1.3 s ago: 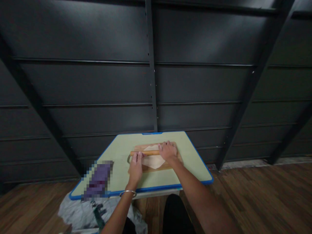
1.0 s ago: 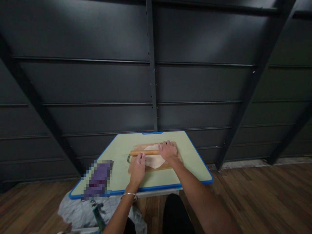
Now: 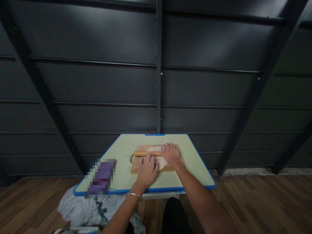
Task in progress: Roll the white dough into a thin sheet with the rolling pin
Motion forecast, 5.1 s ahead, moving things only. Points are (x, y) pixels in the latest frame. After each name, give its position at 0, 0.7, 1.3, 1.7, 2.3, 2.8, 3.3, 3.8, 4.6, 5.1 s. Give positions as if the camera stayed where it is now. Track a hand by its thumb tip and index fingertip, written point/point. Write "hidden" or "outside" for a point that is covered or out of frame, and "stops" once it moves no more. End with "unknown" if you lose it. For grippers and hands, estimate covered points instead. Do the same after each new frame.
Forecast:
wooden rolling pin: (155, 154) (155, 154) (154, 153) (154, 153) (154, 154) (154, 154) (155, 155) (155, 156) (155, 160) (155, 161)
left hand: (157, 163)/(156, 160) (158, 168)/(160, 164) (140, 141)/(142, 149) (146, 147)/(147, 145) (143, 151)/(145, 145) (143, 152)/(146, 147) (144, 154)/(148, 149) (143, 157)/(146, 152) (151, 167)/(142, 155) (149, 166)/(142, 157)
right hand: (162, 147)/(167, 147) (162, 147)/(167, 146) (162, 146)/(165, 145) (162, 144)/(165, 144) (162, 146)/(166, 145) (162, 147)/(166, 146) (163, 149)/(166, 148) (163, 151)/(166, 149) (164, 159)/(167, 152) (164, 160)/(167, 151)

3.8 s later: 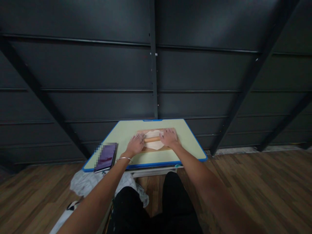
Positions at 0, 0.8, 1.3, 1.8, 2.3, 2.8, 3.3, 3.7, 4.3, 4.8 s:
left hand: (142, 140)/(145, 136) (149, 148)/(141, 138) (148, 147)/(141, 140) (144, 142)/(143, 138) (143, 140)/(144, 140) (144, 137)/(144, 132) (144, 129)/(145, 129) (144, 127)/(144, 131) (143, 128)/(142, 130) (145, 125)/(144, 127)
right hand: (160, 134)/(163, 132) (161, 141)/(164, 135) (161, 141)/(164, 134) (161, 135)/(164, 130) (161, 134)/(165, 131) (161, 134)/(163, 131) (160, 131)/(163, 129) (160, 130)/(163, 128) (160, 126)/(164, 126) (161, 122)/(164, 122)

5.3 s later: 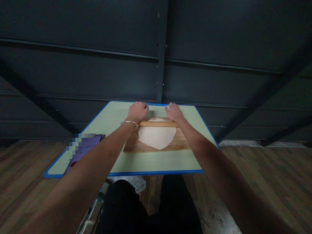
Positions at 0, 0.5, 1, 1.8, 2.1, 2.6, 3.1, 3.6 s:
wooden rolling pin: (156, 124) (156, 125) (156, 125) (156, 129) (156, 129) (156, 132) (157, 135) (157, 138)
right hand: (165, 106)/(168, 107) (165, 109)/(169, 110) (166, 109)/(169, 109) (164, 115)/(169, 114) (163, 117)/(169, 116) (164, 122)/(169, 120) (165, 127)/(170, 122) (166, 134)/(169, 128)

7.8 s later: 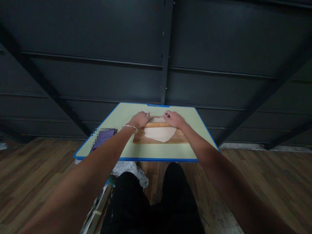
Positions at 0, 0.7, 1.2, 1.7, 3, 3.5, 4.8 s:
right hand: (163, 116)/(164, 116) (169, 110)/(171, 114) (163, 116)/(166, 117) (164, 111)/(168, 115) (166, 113)/(168, 116) (166, 117)/(168, 117) (164, 130)/(166, 122)

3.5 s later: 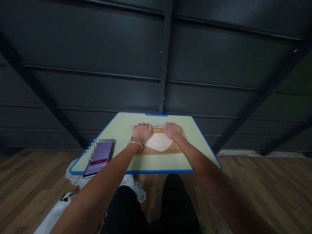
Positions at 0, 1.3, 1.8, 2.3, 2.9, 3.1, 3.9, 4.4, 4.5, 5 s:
wooden rolling pin: (157, 131) (158, 137) (159, 138) (157, 141) (157, 139) (158, 139) (158, 142) (159, 142) (159, 142) (159, 139)
left hand: (150, 126)/(148, 129) (153, 142)/(148, 132) (156, 132)/(153, 132) (155, 132)/(154, 132) (156, 131)/(158, 128) (156, 129)/(155, 130) (153, 134)/(152, 131) (153, 134)/(152, 130) (153, 133)/(152, 129) (154, 129)/(153, 129)
right hand: (165, 127)/(166, 126) (163, 140)/(165, 131) (167, 141)/(167, 135) (167, 130)/(166, 132) (159, 127)/(161, 126) (158, 128)/(158, 129) (164, 133)/(164, 131) (164, 134)/(165, 130) (163, 133)/(164, 130) (160, 129)/(163, 129)

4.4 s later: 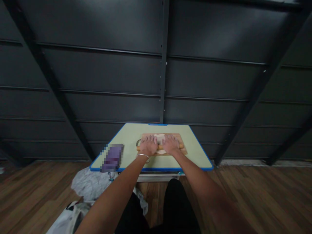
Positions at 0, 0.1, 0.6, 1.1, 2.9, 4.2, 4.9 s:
left hand: (155, 139)/(154, 137) (155, 138)/(154, 136) (155, 135)/(154, 136) (155, 130)/(154, 130) (157, 136)/(156, 136) (156, 146)/(153, 141) (156, 142)/(154, 140)
right hand: (163, 140)/(165, 137) (163, 138)/(164, 137) (161, 135)/(163, 136) (160, 129)/(162, 130) (161, 136)/(163, 136) (162, 147)/(162, 143) (161, 142)/(163, 141)

